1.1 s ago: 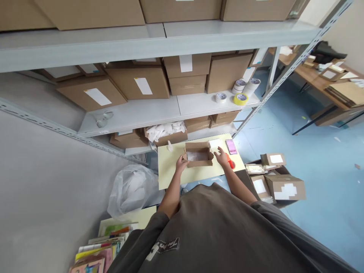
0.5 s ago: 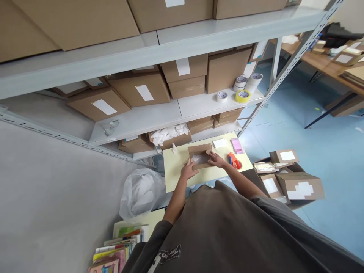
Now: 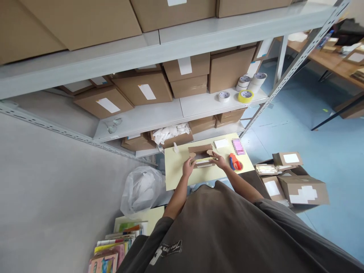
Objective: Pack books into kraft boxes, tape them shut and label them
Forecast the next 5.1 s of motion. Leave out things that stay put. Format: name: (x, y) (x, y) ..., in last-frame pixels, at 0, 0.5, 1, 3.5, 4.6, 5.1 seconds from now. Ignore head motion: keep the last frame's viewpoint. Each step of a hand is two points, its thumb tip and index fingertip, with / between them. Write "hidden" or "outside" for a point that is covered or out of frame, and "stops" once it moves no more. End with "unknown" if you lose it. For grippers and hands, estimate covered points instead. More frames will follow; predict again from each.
orange and blue tape dispenser: (235, 162) (235, 162) (235, 162) (206, 159) (205, 157) (210, 157)
left hand: (195, 162)/(193, 157) (195, 159)/(192, 146) (196, 160)/(196, 154) (196, 163)/(196, 157) (192, 155)/(194, 154) unknown
right hand: (210, 160)/(209, 154) (209, 158)/(210, 144) (210, 158)/(210, 152) (207, 161)/(209, 161) (205, 157)/(210, 158) (209, 158)/(216, 158)

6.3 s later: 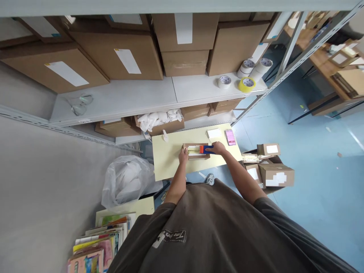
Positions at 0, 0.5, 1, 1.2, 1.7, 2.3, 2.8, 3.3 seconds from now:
small kraft box: (196, 152) (182, 153) (170, 157) (185, 158) (202, 155) (185, 156) (199, 154) (185, 149)
orange and blue tape dispenser: (206, 149) (204, 150) (179, 151) (192, 152) (229, 157) (188, 152) (226, 155) (199, 148)
left hand: (187, 148)/(184, 145) (175, 148)/(174, 148) (170, 149)/(166, 146) (183, 150)/(178, 146) (195, 149)/(193, 145) (178, 150)/(176, 147) (190, 150)/(188, 147) (173, 146)/(171, 145)
right hand: (206, 150)/(213, 150) (203, 149)/(210, 150) (177, 152)/(185, 149) (190, 152)/(198, 150) (227, 156)/(234, 158) (186, 153)/(193, 152) (224, 155)/(231, 156) (199, 148)/(206, 149)

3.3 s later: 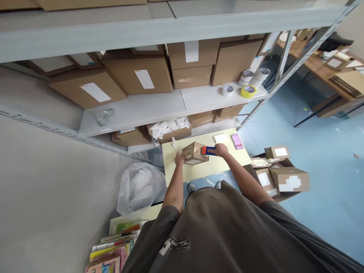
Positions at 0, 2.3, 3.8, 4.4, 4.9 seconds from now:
small kraft box: (195, 153) (199, 150) (204, 148) stops
orange and blue tape dispenser: (208, 151) (227, 156) stops
strip of white labels: (221, 139) (221, 139) (219, 136) (225, 134) (235, 136)
right hand: (208, 151)/(215, 152) (206, 161)/(205, 154) (223, 146)/(219, 139) (226, 135)/(223, 135) (241, 135)/(239, 136)

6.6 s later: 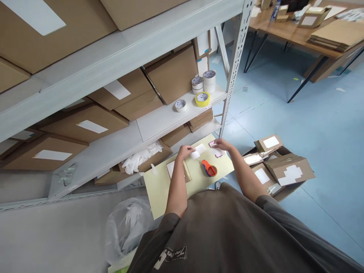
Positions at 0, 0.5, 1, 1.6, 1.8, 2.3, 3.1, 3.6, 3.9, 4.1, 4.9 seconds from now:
strip of white labels: (199, 150) (204, 144) (208, 144) (205, 147) stops
single white label: hidden hidden (172, 156) (172, 158) (172, 159) (172, 161) (183, 167) (181, 174) (172, 178) (155, 185) (105, 205)
label backing paper: hidden hidden hidden hidden hidden hidden hidden hidden hidden (170, 172) (134, 166)
left hand: (197, 150)/(195, 151) (202, 159)/(201, 150) (178, 163)/(178, 161) (178, 165)/(178, 163) (178, 166)/(178, 163) (178, 168)/(178, 165) (177, 171)/(181, 169) (178, 175)/(182, 177) (165, 178)/(170, 181) unknown
right hand: (210, 148)/(215, 147) (201, 155)/(200, 156) (189, 152)/(188, 150) (185, 164)/(185, 166) (185, 165)/(186, 167) (185, 167)/(186, 169) (185, 172)/(186, 172) (181, 172)/(185, 173) (175, 176)/(181, 175) (169, 172)/(175, 170) (131, 169)/(136, 167)

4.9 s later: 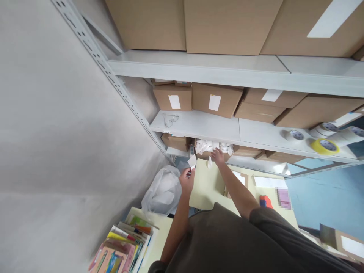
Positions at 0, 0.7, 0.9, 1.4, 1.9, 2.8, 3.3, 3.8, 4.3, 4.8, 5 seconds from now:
small kraft box: (238, 183) (238, 183) (238, 183) (234, 182) (231, 182) (227, 180) (228, 171) (289, 213) (355, 259) (346, 265) (346, 265)
single white label: (192, 162) (250, 180) (248, 186) (243, 187) (240, 185) hidden hidden hidden hidden hidden hidden
left hand: (194, 169)/(195, 170) (247, 187)/(243, 184) (247, 191)/(242, 194) (241, 192)/(239, 196) (237, 193)/(232, 192) (223, 181)/(219, 174) unknown
right hand: (214, 148)/(214, 149) (251, 188)/(249, 188) (248, 193)/(248, 195) (244, 194)/(247, 187) (241, 195)/(248, 189) (239, 194)/(241, 192) (242, 188)/(241, 183) (324, 246)/(318, 241) outside outside (359, 244)/(357, 236)

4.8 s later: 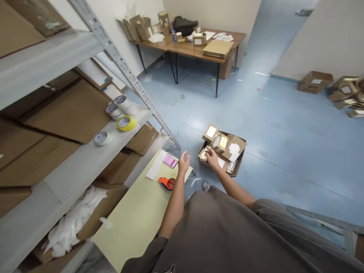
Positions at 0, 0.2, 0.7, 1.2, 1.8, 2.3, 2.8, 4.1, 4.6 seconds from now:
orange and blue tape dispenser: (167, 184) (167, 184) (167, 184) (167, 185) (174, 185) (139, 205) (117, 218) (107, 181) (92, 172)
left hand: (188, 155)/(187, 151) (172, 166)/(170, 161) (132, 214)/(128, 209) (151, 217)/(151, 212) (159, 215)/(159, 210) (120, 220)/(126, 211) (88, 241)/(99, 229) (85, 192)/(92, 188) (65, 206)/(39, 213)
right hand: (205, 153)/(205, 148) (191, 156)/(191, 150) (154, 191)/(150, 182) (170, 192)/(170, 187) (179, 192)/(178, 184) (139, 218)/(140, 203) (114, 233)/(120, 217) (111, 185)/(115, 179) (100, 175)/(96, 170)

